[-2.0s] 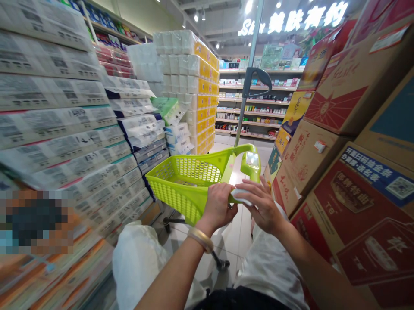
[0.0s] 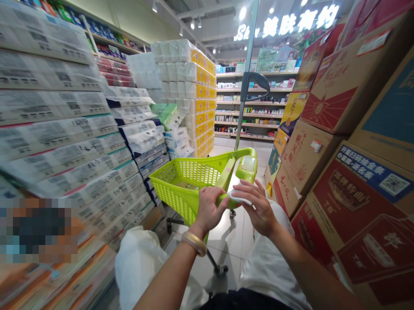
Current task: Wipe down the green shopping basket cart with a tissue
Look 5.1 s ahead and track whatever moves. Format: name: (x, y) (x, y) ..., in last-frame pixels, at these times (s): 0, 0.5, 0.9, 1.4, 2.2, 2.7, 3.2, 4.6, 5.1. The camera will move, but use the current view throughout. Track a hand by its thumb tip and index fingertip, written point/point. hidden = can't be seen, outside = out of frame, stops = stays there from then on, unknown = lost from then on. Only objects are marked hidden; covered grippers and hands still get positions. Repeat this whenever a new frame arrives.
green shopping basket cart: (201, 185) (206, 184) (212, 181) (217, 183) (219, 184) (220, 187) (221, 187) (220, 191) (217, 192)
white tissue: (237, 196) (243, 186) (247, 177) (236, 178) (242, 174) (238, 182) (231, 188) (245, 181) (227, 183)
left hand: (228, 196)/(226, 201) (209, 189)/(210, 204) (236, 206)/(225, 197) (228, 206)/(223, 201) (218, 210)/(213, 206) (219, 210)/(215, 205) (216, 210)/(214, 202) stops
right hand: (243, 196)/(234, 194) (244, 191)/(235, 188) (245, 182)/(236, 179) (234, 177)/(227, 178) (237, 176)/(233, 180) (240, 180)/(234, 178) (234, 186)/(226, 183) (240, 181)/(235, 178) (224, 183)/(221, 188)

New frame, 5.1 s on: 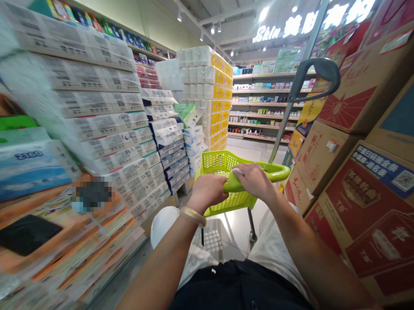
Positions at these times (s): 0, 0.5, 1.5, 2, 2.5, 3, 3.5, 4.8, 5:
white tissue: (238, 171) (231, 171) (242, 181) (252, 178) (258, 176) (252, 176) (238, 182) (241, 181) (256, 177)
right hand: (235, 171)/(232, 175) (232, 166)/(232, 175) (244, 183)/(237, 177) (251, 181)/(244, 174) (254, 176)/(249, 171) (249, 177)/(244, 171) (239, 182)/(232, 176) (245, 181)/(237, 175) (254, 178)/(248, 172)

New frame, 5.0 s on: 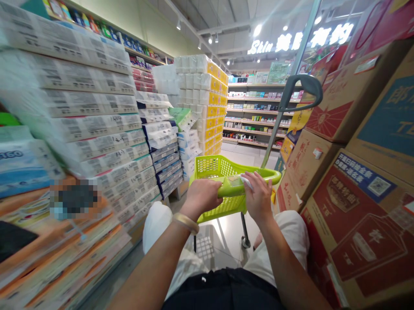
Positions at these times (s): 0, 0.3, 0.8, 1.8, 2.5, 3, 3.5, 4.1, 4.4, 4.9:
white tissue: (246, 182) (232, 189) (242, 185) (249, 180) (236, 185) (244, 182) (256, 183) (257, 184) (248, 184) (254, 184)
left hand: (220, 197)/(217, 193) (220, 197)/(217, 192) (219, 197)/(217, 192) (220, 197)/(216, 193) (220, 197)/(216, 193) (214, 197)/(211, 192) (211, 201)/(211, 180) (235, 199)/(231, 181) (233, 198)/(229, 182) (230, 197)/(228, 181)
right hand: (245, 182)/(239, 177) (236, 190)/(229, 182) (242, 185)/(235, 179) (247, 182)/(241, 176) (238, 185)/(231, 179) (244, 183)/(238, 177) (254, 182)/(249, 179) (255, 185)/(250, 180) (248, 185)/(242, 180) (251, 184)/(247, 179)

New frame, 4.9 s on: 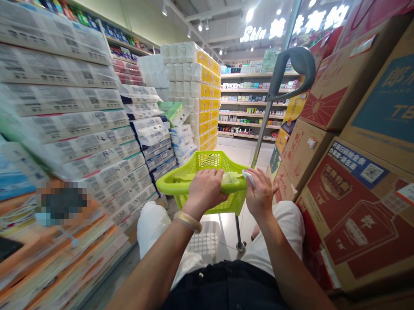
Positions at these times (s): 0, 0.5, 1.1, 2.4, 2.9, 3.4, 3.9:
white tissue: (248, 177) (247, 178) (237, 183) (237, 182) (245, 179) (231, 173) (239, 177)
right hand: (246, 178)/(241, 174) (246, 179)/(241, 174) (242, 185)/(233, 177) (241, 183)/(233, 176) (243, 179)/(237, 174) (231, 173)/(226, 173) (239, 176)/(234, 180)

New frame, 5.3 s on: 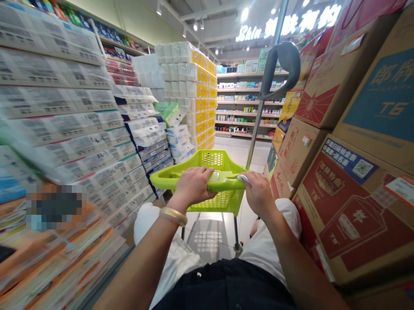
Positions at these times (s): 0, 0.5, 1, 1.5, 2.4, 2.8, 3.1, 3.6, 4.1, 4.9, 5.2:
green shopping basket cart: (208, 178) (210, 177) (205, 177) (197, 176) (196, 178) (196, 179) (196, 180) (197, 180) stops
white tissue: (244, 179) (239, 177) (242, 178) (233, 183) (230, 192) (232, 192) (232, 192) (232, 194) (229, 197) (231, 199) (233, 200)
left hand: (216, 190)/(214, 172) (213, 189)/(212, 170) (199, 191)/(201, 164) (222, 196)/(217, 185) (224, 194)/(216, 192) (224, 197)/(214, 194) (224, 202)/(213, 197) (223, 205)/(211, 201) stops
right hand: (243, 178)/(237, 178) (239, 176)/(233, 176) (241, 178)/(234, 174) (233, 186)/(226, 178) (231, 195)/(225, 183) (231, 194)/(226, 183) (232, 193)/(227, 183) (231, 196)/(226, 187) (229, 199)/(223, 190) (230, 201)/(226, 191) (232, 202)/(227, 193)

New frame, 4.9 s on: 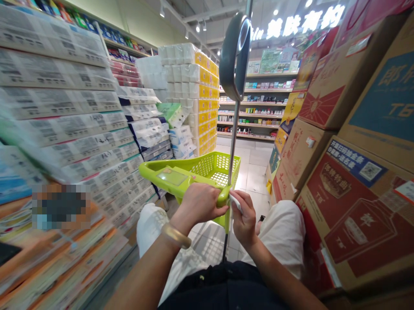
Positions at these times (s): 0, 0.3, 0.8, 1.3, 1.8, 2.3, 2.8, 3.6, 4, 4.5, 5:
green shopping basket cart: (201, 182) (202, 182) (204, 181) (205, 181) (206, 182) (208, 182) stops
white tissue: (235, 201) (236, 202) (236, 201) (238, 201) (236, 203) (236, 200) (238, 193) (219, 188) stops
left hand: (227, 206)/(214, 202) (227, 206)/(214, 203) (227, 207)/(214, 202) (227, 206)/(213, 203) (227, 209)/(211, 205) (222, 212)/(205, 208) unknown
right hand: (234, 203)/(230, 192) (235, 203)/(231, 194) (235, 204)/(231, 194) (237, 201)/(233, 192) (236, 202)/(233, 191) (236, 199)/(233, 189) (237, 195)/(233, 185) (221, 195)/(216, 186) (218, 196)/(226, 179) (215, 199)/(211, 202) (222, 200)/(220, 178)

